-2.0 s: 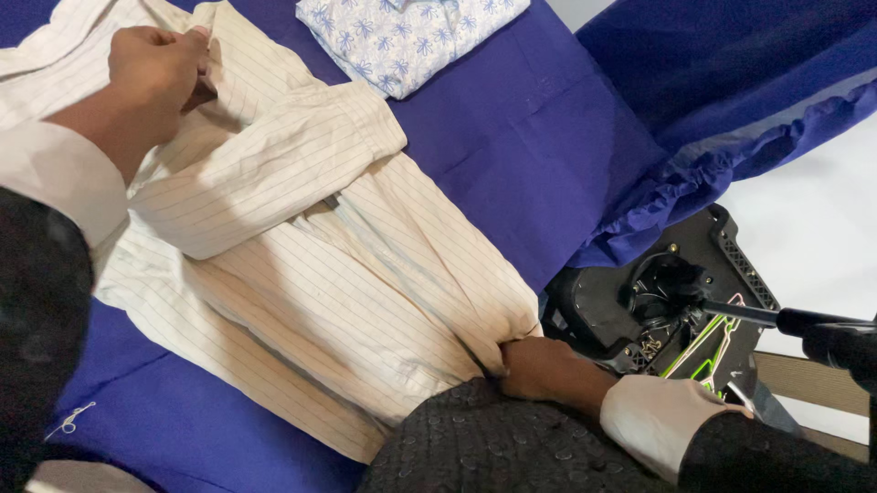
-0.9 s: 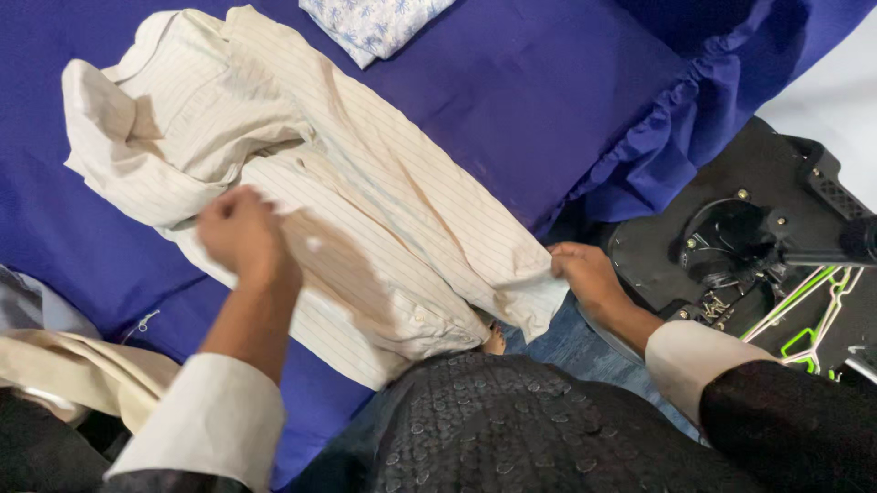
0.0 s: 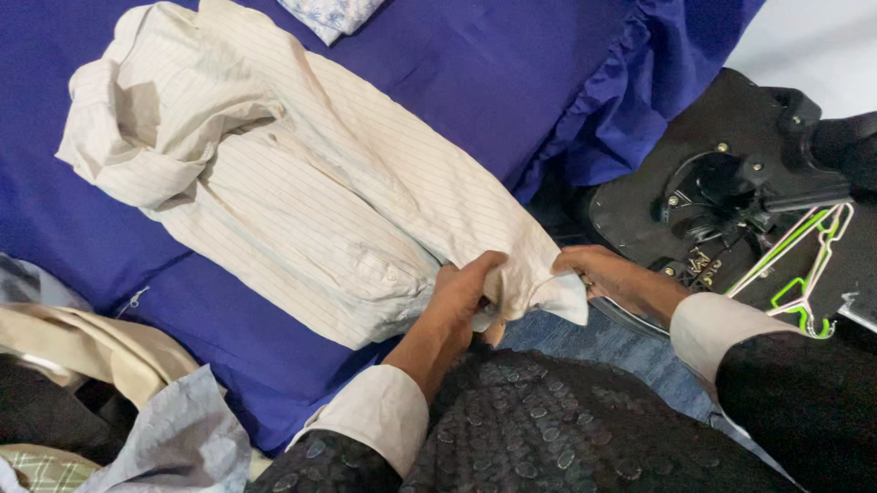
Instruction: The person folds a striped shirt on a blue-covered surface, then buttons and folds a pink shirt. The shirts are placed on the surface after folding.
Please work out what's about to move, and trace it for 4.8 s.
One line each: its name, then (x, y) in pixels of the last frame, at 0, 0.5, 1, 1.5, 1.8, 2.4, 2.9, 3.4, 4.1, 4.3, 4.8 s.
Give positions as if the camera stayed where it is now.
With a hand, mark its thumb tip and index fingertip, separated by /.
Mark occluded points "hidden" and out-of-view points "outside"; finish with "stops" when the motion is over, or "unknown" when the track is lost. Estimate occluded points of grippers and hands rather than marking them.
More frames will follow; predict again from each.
cream striped button-up shirt: (304, 178) (300, 177) (306, 183) (297, 189) (288, 194) (288, 188) (282, 197) (299, 192) (295, 163) (276, 170) (238, 163)
left hand: (498, 252)/(487, 266) (508, 252)/(525, 250) (506, 297)/(501, 307) (264, 208)/(267, 211) (130, 168)/(121, 167) outside outside (228, 375)/(254, 401) (269, 172)/(284, 200) (225, 63)/(183, 71) (177, 59)/(164, 61)
right hand: (549, 263)/(543, 274) (550, 224)/(516, 242) (575, 285)/(585, 293) (486, 207)/(481, 201) (404, 216)/(396, 196) (365, 208)/(366, 170) (261, 56)/(267, 59) (251, 75)/(262, 80) (356, 249)/(361, 251) (378, 242)/(359, 227) (446, 234)/(434, 235)

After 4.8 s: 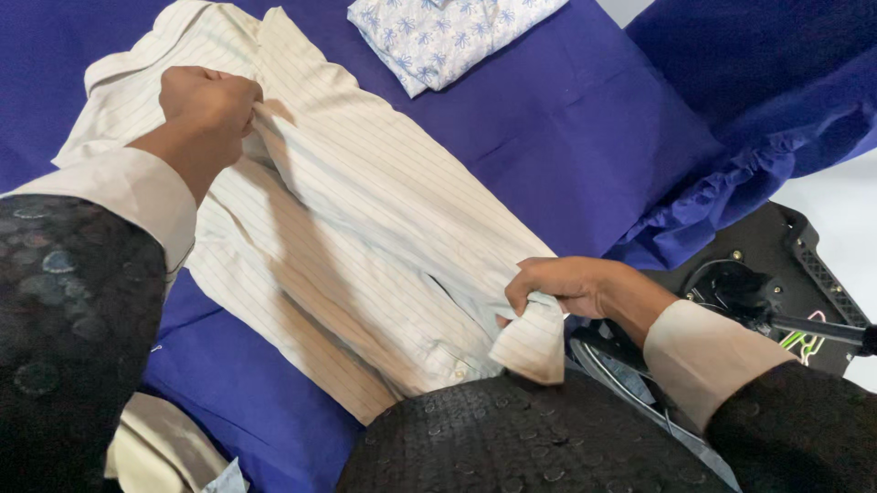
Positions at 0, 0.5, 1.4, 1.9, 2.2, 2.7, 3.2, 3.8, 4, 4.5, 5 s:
cream striped button-up shirt: (302, 205) (318, 216) (347, 210) (357, 221) (341, 226) (341, 225) (342, 218) (329, 212) (323, 211) (315, 204) (327, 215)
left hand: (254, 95)/(242, 97) (275, 94)/(273, 78) (407, 245)/(418, 234) (306, 205)/(347, 187) (240, 150)/(275, 140) (175, 57)/(185, 91) (247, 54)/(232, 84) (324, 100)/(291, 94) (323, 97)/(290, 90) (188, 55)/(167, 63) (291, 100)/(291, 93)
right hand: (516, 307)/(495, 299) (519, 287)/(528, 259) (511, 320)/(497, 262) (536, 359)/(505, 313) (471, 297)/(456, 337) (456, 411)/(441, 397) (485, 421)/(470, 413) (508, 381)/(511, 373) (496, 383)/(510, 375) (510, 377)/(500, 367) (529, 312)/(526, 303)

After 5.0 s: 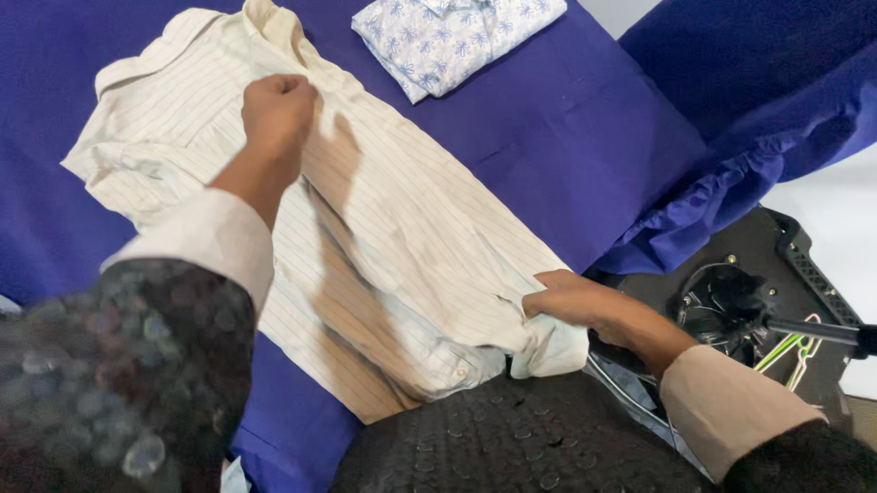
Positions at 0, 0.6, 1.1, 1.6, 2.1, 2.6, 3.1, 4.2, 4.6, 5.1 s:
cream striped button-up shirt: (336, 205) (338, 226) (317, 258) (326, 276) (349, 286) (361, 298) (365, 317) (294, 249) (279, 239) (287, 222)
left hand: (310, 89)/(309, 83) (381, 374)/(384, 365) (378, 443)/(376, 437) (408, 439)/(397, 425) (437, 446)/(419, 453) (452, 489)/(432, 470) (454, 468)/(455, 443) (253, 304)/(221, 250) (176, 281)/(159, 294) (198, 327)/(171, 338)
right hand: (530, 312)/(526, 304) (524, 299)/(526, 284) (523, 282)/(545, 274) (523, 338)/(514, 319) (532, 345)/(521, 339) (546, 341)/(542, 335) (556, 323)/(537, 328) (422, 239)/(431, 202) (349, 195)/(358, 181) (451, 179)/(450, 167)

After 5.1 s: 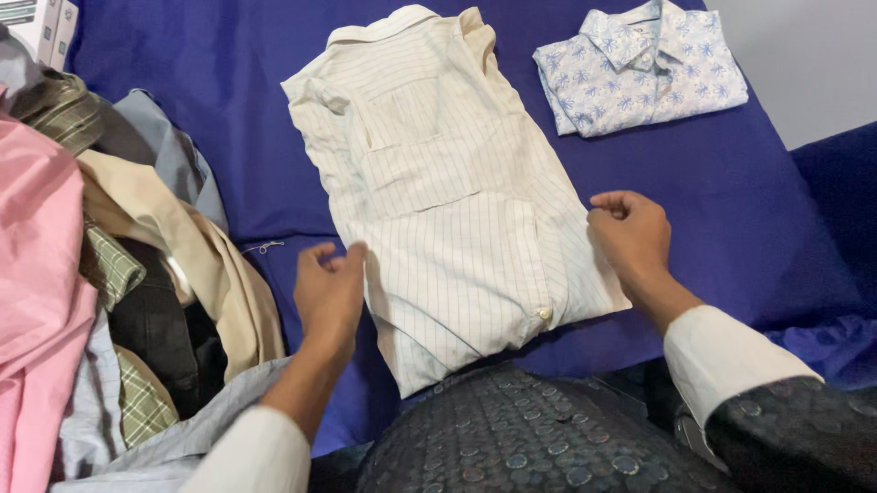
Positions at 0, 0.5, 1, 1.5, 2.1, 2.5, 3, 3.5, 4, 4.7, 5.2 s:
cream striped button-up shirt: (449, 199) (444, 204) (456, 216) (452, 223) (453, 233) (462, 237) (465, 232) (459, 216) (430, 164) (421, 149) (423, 148)
left hand: (358, 250)/(330, 253) (428, 335)/(400, 345) (441, 379)/(413, 385) (414, 367)/(377, 373) (406, 373)/(397, 375) (396, 450)/(414, 368) (403, 398)/(416, 372) (396, 351)/(397, 312) (360, 216)/(365, 226) (327, 182)/(338, 194) (311, 190)/(326, 212)
right hand: (595, 213)/(596, 204) (590, 275)/(584, 269) (602, 297)/(599, 293) (592, 288)/(614, 266) (584, 289)/(592, 291) (610, 305)/(606, 236) (654, 308)/(593, 282) (628, 245)/(608, 232) (553, 174)/(546, 167) (504, 111)/(506, 109) (451, 113)/(461, 114)

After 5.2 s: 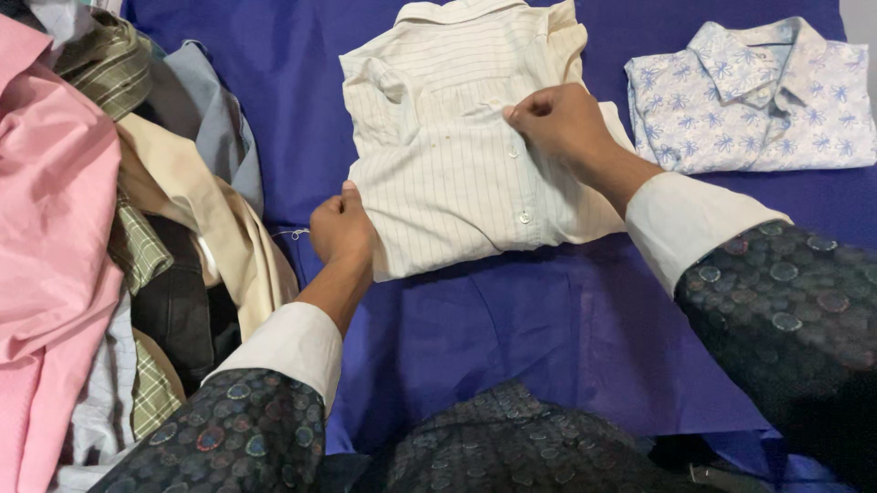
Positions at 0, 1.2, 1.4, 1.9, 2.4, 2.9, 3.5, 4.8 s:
cream striped button-up shirt: (473, 144) (476, 145) (475, 150) (472, 149) (471, 139) (489, 159) (506, 156) (502, 191)
left hand: (347, 178)/(359, 202) (491, 219)/(467, 154) (464, 202)/(421, 150) (447, 204)/(409, 149) (482, 214)/(452, 156) (369, 108)/(347, 101) (360, 61)/(361, 63) (504, 178)/(473, 129)
right hand: (512, 112)/(523, 113) (488, 186)/(482, 150) (487, 172)/(486, 139) (486, 171)/(486, 137) (485, 166)/(488, 127) (572, 60)/(573, 73) (645, 23)/(609, 39) (526, 162)/(542, 127)

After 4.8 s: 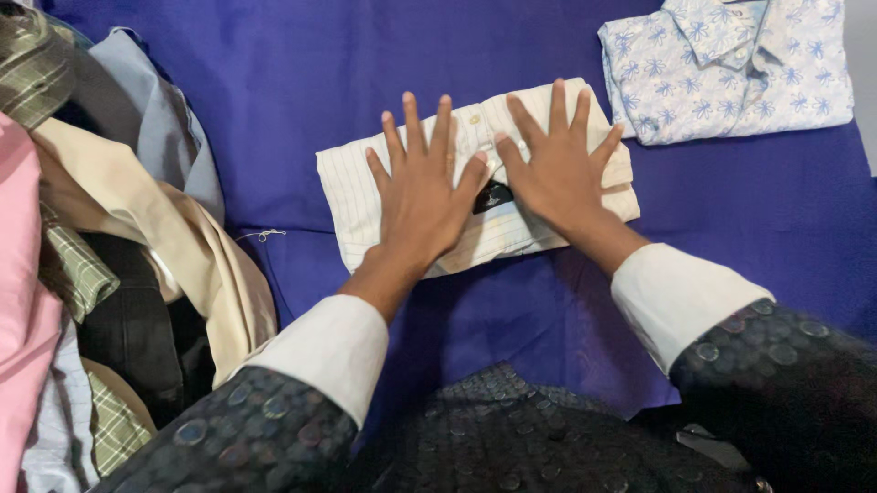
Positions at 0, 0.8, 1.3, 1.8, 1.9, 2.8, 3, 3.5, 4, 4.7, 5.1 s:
cream striped button-up shirt: (477, 178) (477, 175) (482, 174) (494, 200) (493, 205) (499, 296) (520, 284) (584, 177) (664, 204) (675, 74) (703, 80)
left hand: (478, 167)/(440, 113) (481, 188)/(450, 128) (488, 186)/(452, 130) (489, 151)/(445, 121) (491, 170)/(445, 134) (478, 236)/(553, 246) (482, 252)/(578, 249) (550, 210)/(651, 188) (564, 210)/(570, 184) (558, 59)/(560, 69) (590, 68)/(549, 48)
right hand: (501, 145)/(515, 104) (495, 156)/(512, 107) (495, 157)/(511, 107) (574, 229)/(560, 250) (570, 225)/(545, 240) (601, 212)/(566, 224) (694, 184)/(633, 190) (818, 233)/(731, 196) outside/(830, 139) outside/(820, 59) (868, 60)/outside

